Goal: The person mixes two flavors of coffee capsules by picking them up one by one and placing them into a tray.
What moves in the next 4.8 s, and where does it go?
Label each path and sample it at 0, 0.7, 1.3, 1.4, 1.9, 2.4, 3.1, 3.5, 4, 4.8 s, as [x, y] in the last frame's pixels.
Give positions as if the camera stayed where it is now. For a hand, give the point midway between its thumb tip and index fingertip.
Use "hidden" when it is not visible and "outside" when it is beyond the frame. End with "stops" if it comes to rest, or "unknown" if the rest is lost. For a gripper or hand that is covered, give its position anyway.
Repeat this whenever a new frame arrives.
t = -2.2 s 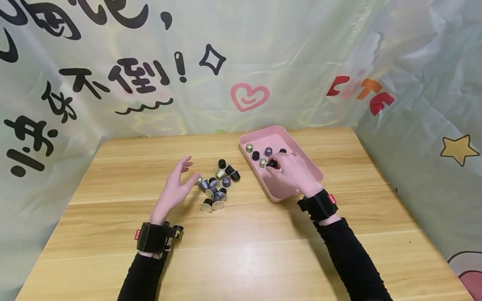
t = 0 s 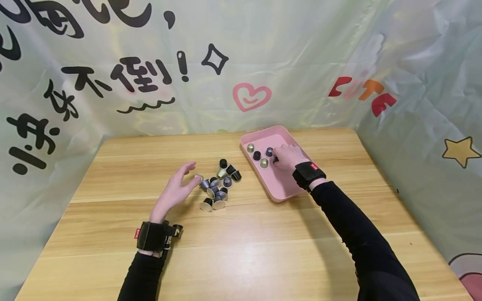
right hand: [282, 161] [281, 159] [277, 157] [275, 158] [263, 162] [245, 168] [240, 176] [241, 178] [239, 176] [243, 172]

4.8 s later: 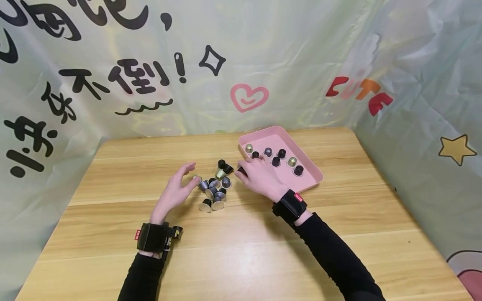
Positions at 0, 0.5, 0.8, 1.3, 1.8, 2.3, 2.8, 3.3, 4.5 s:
black coffee capsule: [242, 171] [255, 163] [269, 158] [285, 150] [285, 137] [275, 138] [275, 147] stops
right hand: [242, 173] [253, 164] [266, 158] [283, 147] [288, 137] [280, 140] [280, 138] [286, 140] [294, 160]

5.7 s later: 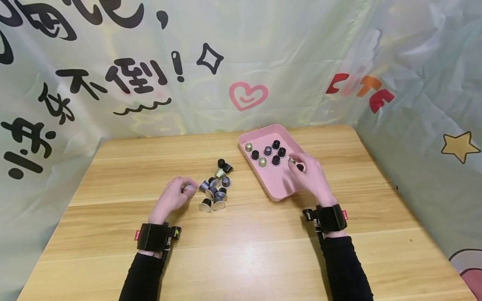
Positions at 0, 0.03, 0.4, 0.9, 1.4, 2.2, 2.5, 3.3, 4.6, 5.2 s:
pale gold coffee capsule: [188, 186] [188, 186] [186, 182] [203, 173] [233, 169] [268, 169] [268, 169] [266, 173] stops
left hand: [198, 190] [198, 190] [197, 184] [215, 173] [248, 172] [277, 173] [277, 172] [233, 160] [209, 185] [207, 191]

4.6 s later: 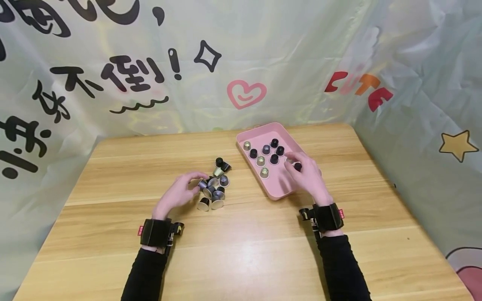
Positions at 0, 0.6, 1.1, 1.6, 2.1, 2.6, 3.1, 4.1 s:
blue coffee capsule: [202, 185] [200, 185] [197, 183] [199, 176] [203, 173] [234, 174] [271, 178] [271, 182]
left hand: [207, 184] [206, 190] [204, 183] [204, 175] [209, 172] [243, 175] [279, 180] [279, 182]
right hand: [290, 159] [290, 160] [289, 159] [295, 157] [297, 157] stops

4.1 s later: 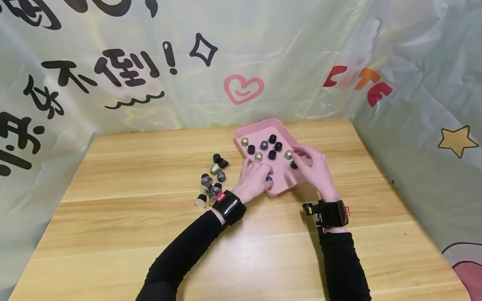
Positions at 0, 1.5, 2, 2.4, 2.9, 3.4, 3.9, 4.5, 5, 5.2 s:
black coffee capsule: [223, 163] [223, 163] [223, 163] [223, 163] [223, 163] [222, 164] [221, 167] [222, 166] [228, 155] [232, 149]
left hand: [277, 179] [197, 169] stops
right hand: [298, 152] [251, 163] [242, 159] [234, 156] [228, 161] [226, 165] [229, 168] [230, 166] [232, 158] [233, 153]

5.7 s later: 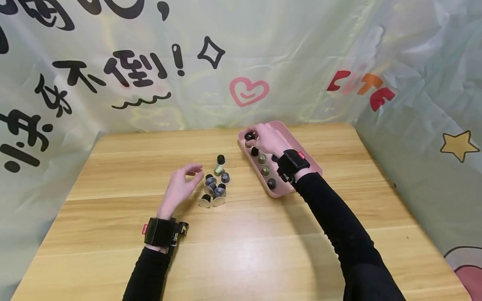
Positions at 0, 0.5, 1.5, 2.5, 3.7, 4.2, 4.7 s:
black coffee capsule: [250, 135] [261, 127] [260, 137] hidden [260, 139] stops
right hand: [249, 139] [261, 129] [264, 138] [252, 144] [222, 166] [222, 170] [223, 171]

